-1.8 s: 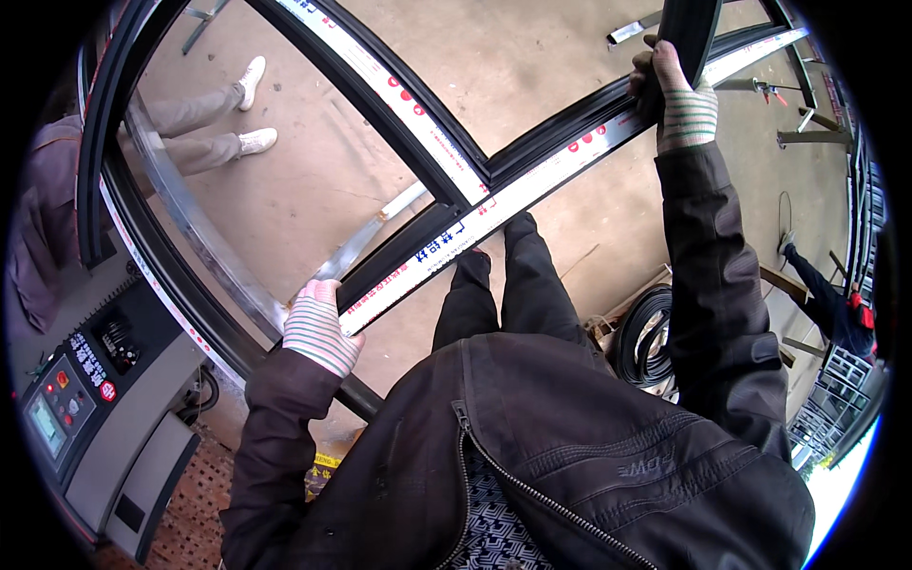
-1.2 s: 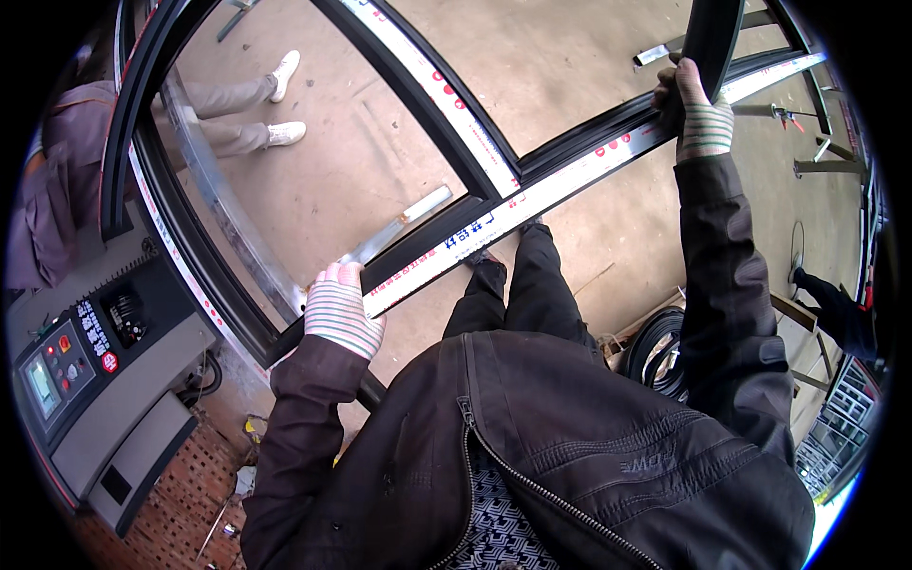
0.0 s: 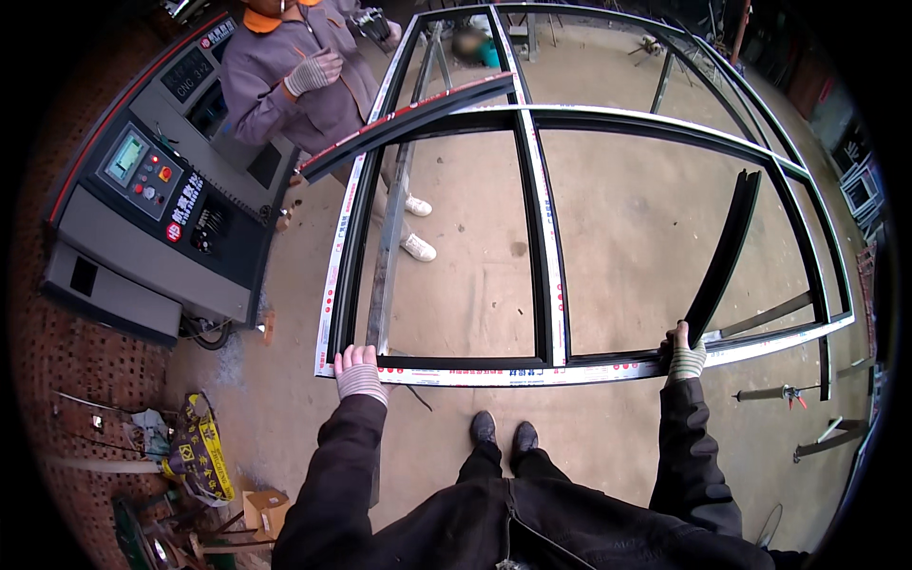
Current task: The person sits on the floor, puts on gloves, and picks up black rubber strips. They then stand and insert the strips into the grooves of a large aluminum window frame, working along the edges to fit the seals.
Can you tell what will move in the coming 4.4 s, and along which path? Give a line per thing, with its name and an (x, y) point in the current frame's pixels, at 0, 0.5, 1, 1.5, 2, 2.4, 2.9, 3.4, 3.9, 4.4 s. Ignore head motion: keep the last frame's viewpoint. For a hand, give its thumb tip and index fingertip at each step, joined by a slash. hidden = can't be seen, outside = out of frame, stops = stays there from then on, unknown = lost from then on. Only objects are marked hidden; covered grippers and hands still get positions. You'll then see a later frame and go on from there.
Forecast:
black rubber strip: (727, 256) (567, 292) (329, 432) (267, 474) (242, 473) (211, 454) (191, 409) (194, 342) (200, 270) (225, 214)
left hand: (395, 382)/(371, 347) (447, 396)/(418, 358) (360, 488)/(377, 466) (303, 515)/(320, 502) (263, 498)/(277, 491) (223, 468)/(235, 464) (198, 412)/(210, 411) (198, 345)/(209, 346) (196, 277)/(209, 275) (217, 231)/(229, 231)
right hand: (681, 320)/(681, 328) (567, 410)/(567, 403) (396, 519)/(399, 511) (340, 539)/(345, 531) (298, 522)/(306, 513) (258, 496)/(267, 493) (229, 440)/(238, 441) (226, 375)/(238, 371) (222, 316)/(235, 314) (243, 271)/(254, 271)

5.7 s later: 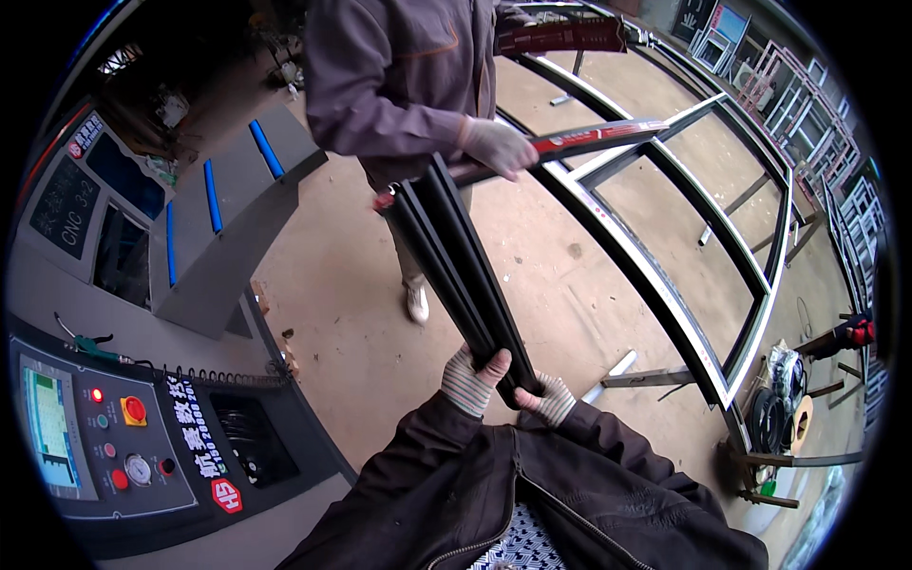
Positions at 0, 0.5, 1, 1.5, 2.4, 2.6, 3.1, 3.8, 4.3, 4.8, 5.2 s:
black rubber strip: (463, 278) (477, 278) (527, 276) (586, 224) (590, 194) (604, 188) (628, 167) (697, 239) (720, 260) (717, 266) (723, 269)
black rubber strip: hidden hidden hidden hidden hidden hidden (619, 161) (595, 149) (593, 166) stops
left hand: (508, 351)/(505, 339) (523, 337)/(524, 329) (574, 317)/(563, 309) (610, 261)/(605, 267) (620, 219)/(612, 215) (617, 202)/(607, 191) (648, 185)/(642, 184) (601, 156)/(598, 162) (594, 163)/(585, 170) (597, 165)/(587, 174) (606, 159)/(589, 175)
right hand: (515, 393)/(510, 381) (540, 385)/(536, 370) (587, 367)/(583, 356) (600, 343)/(590, 336) (635, 285)/(639, 258) (645, 266)/(652, 239) (655, 226)/(641, 240) (677, 274)/(674, 291) (692, 287)/(688, 308) (688, 295)/(689, 317) (692, 303)/(690, 320)

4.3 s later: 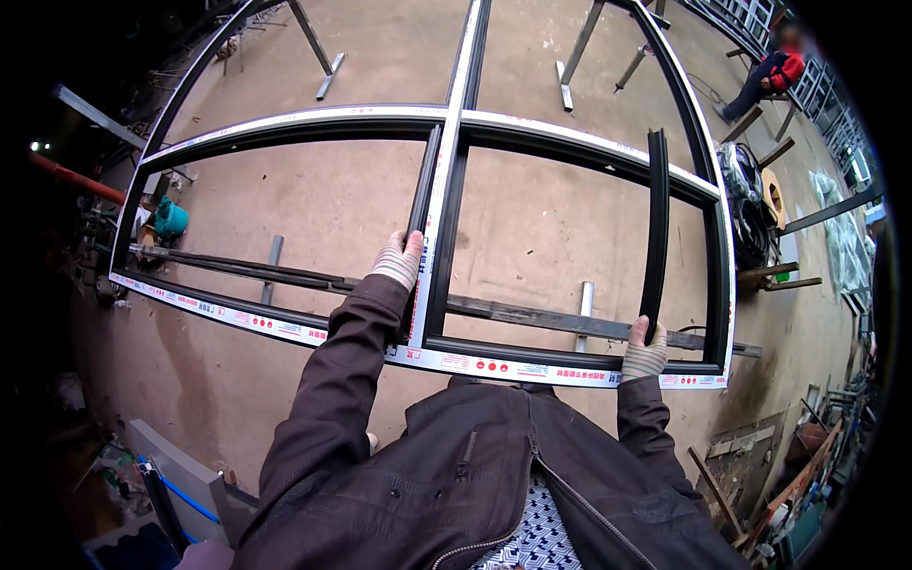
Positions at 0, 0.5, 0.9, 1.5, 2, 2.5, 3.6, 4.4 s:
black rubber strip: (657, 235) (652, 235) (662, 233) (657, 227) (658, 237) (647, 241) (642, 237) (628, 235)
black rubber strip: (419, 228) (418, 227) (417, 247) (417, 260) (421, 232) (419, 227) stops
left hand: (418, 231)/(414, 236) (424, 229)/(419, 237) (431, 230)/(424, 245) (437, 232)/(427, 241) (432, 234)/(432, 248) (415, 239)/(420, 258) (441, 267)/(412, 235) (434, 258)/(398, 239)

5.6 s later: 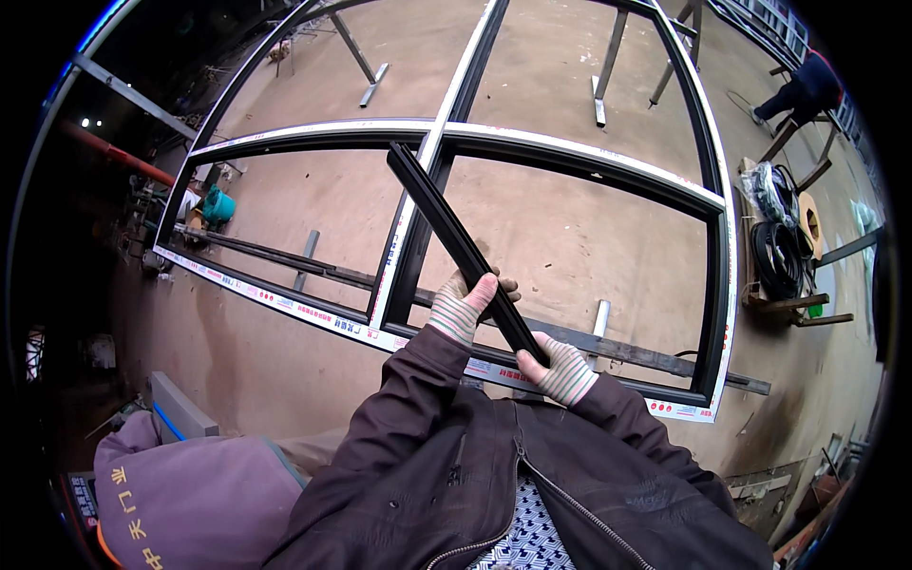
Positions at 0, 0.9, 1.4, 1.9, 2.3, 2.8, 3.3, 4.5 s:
black rubber strip: (465, 249) (424, 243) (498, 219) (489, 225) (457, 211) (399, 239) (415, 233) (441, 245)
black rubber strip: hidden (415, 244) (389, 237) (371, 244) (358, 236) (354, 224) (327, 225) (294, 289)
left hand: (492, 275)/(496, 270) (428, 256)/(447, 252) (401, 234)/(403, 235) (378, 237)/(380, 242) (373, 238)/(378, 246) (359, 221)/(379, 224) (350, 224)/(358, 220) (304, 290)/(305, 294)
right hand: (520, 355)/(520, 346) (459, 326)/(460, 334) (490, 304)/(488, 314) (498, 291)/(487, 299) (479, 291)/(495, 280) (468, 304)/(475, 273) (460, 274)/(467, 260) (432, 211)/(449, 224)

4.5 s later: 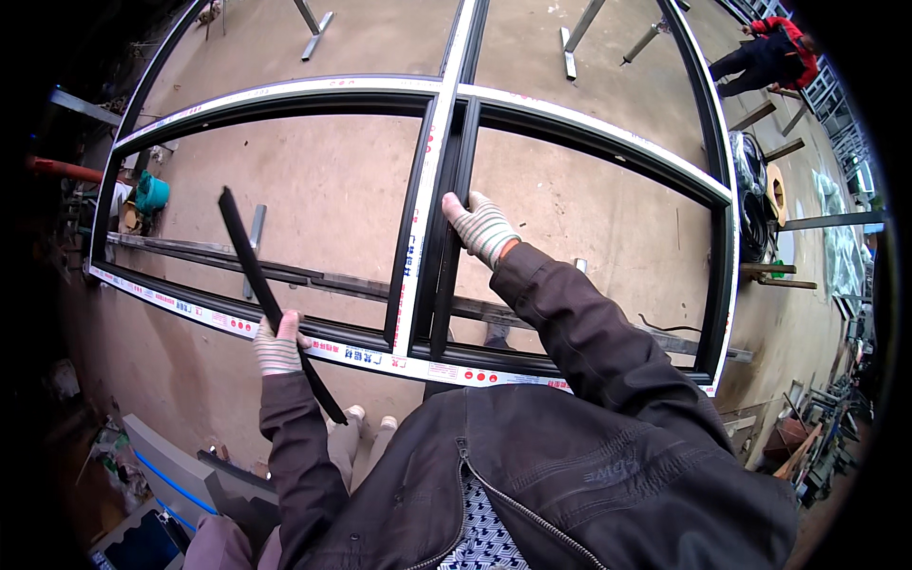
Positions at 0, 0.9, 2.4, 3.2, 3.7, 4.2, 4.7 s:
black rubber strip: (453, 235) (443, 239) (444, 221) (443, 213) (448, 215) (440, 228) (440, 230)
black rubber strip: (274, 311) (278, 309) (265, 317) (263, 323) (262, 318) (276, 306) (390, 282)
left hand: (287, 309)/(289, 312) (294, 300)/(297, 310) (286, 321)/(292, 325) (283, 329)/(291, 333) (287, 328)/(293, 331) (301, 310)/(303, 316) (428, 310)/(395, 289)

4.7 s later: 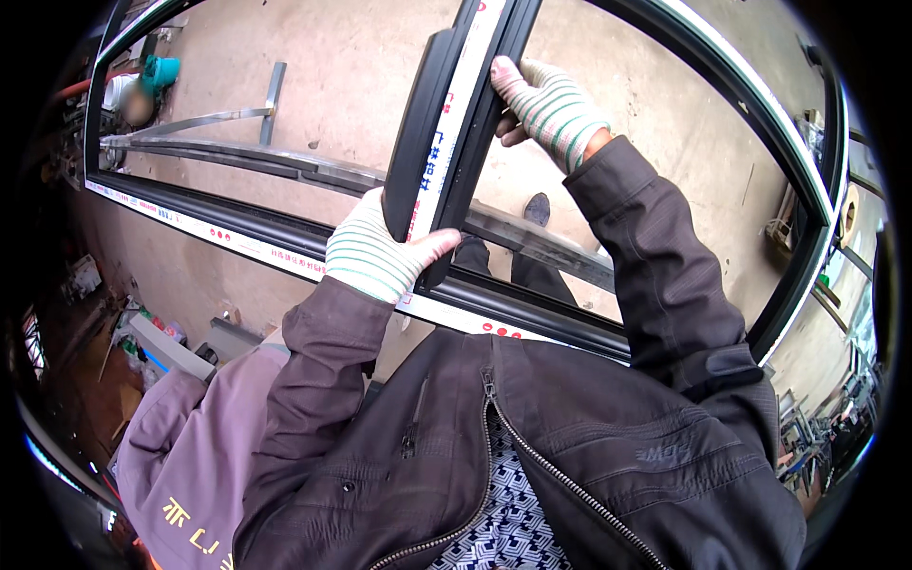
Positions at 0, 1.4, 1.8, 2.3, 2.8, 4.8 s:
black rubber strip: (484, 121) (486, 100) (482, 99) (480, 101) (469, 148) (479, 123)
black rubber strip: (403, 185) (385, 188) (392, 188) (361, 200) (272, 234) (264, 229)
left hand: (450, 233)/(410, 194) (432, 236)/(397, 202) (433, 229)/(404, 205) (389, 216)/(379, 214) (297, 229)/(300, 224) (279, 229)/(301, 221)
right hand: (491, 59)/(491, 84) (473, 70)/(472, 102) (466, 70)/(472, 106) (468, 72)/(470, 101) (448, 191)/(454, 185) (447, 242)/(459, 234)

